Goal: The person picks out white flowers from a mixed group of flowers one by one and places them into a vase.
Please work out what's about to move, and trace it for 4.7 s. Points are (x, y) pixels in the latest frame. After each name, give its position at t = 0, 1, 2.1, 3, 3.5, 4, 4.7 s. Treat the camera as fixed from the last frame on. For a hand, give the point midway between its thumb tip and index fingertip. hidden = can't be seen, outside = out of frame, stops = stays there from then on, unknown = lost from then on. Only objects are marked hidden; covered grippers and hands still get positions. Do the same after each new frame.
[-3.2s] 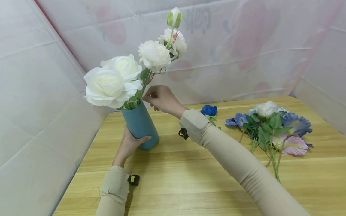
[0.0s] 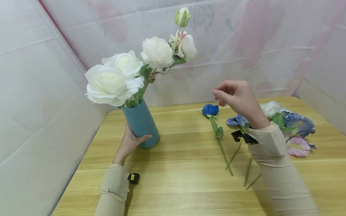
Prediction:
white rose with leafy stem: (276, 120) (276, 120) (276, 120) (273, 128) (271, 128) (271, 122) (270, 113)
right hand: (216, 93) (233, 99) (283, 105) (279, 142) (278, 145) unknown

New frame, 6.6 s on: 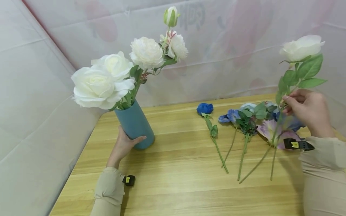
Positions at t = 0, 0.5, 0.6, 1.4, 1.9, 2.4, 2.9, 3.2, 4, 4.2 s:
white rose with leafy stem: (292, 80) (291, 75) (291, 72) (275, 65) (267, 59) (258, 51) (243, 43) (231, 36) (209, 35) (203, 35)
right hand: (291, 97) (289, 93) (289, 91) (269, 84) (259, 80) (248, 75) (231, 67) (218, 58) (196, 53) (191, 53)

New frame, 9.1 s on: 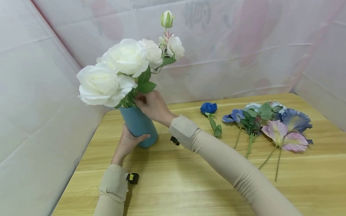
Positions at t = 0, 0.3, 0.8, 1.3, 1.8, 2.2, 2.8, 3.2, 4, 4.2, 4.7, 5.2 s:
large blue-purple iris: (296, 121) (296, 121) (296, 121) (296, 121) (296, 121) (296, 121) (296, 121) (296, 121) (296, 121) (306, 122) (319, 124) (328, 125)
right hand: (136, 100) (135, 101) (149, 102) (174, 93) (202, 94) (216, 95) (243, 96) (256, 98) (289, 105) (275, 112) unknown

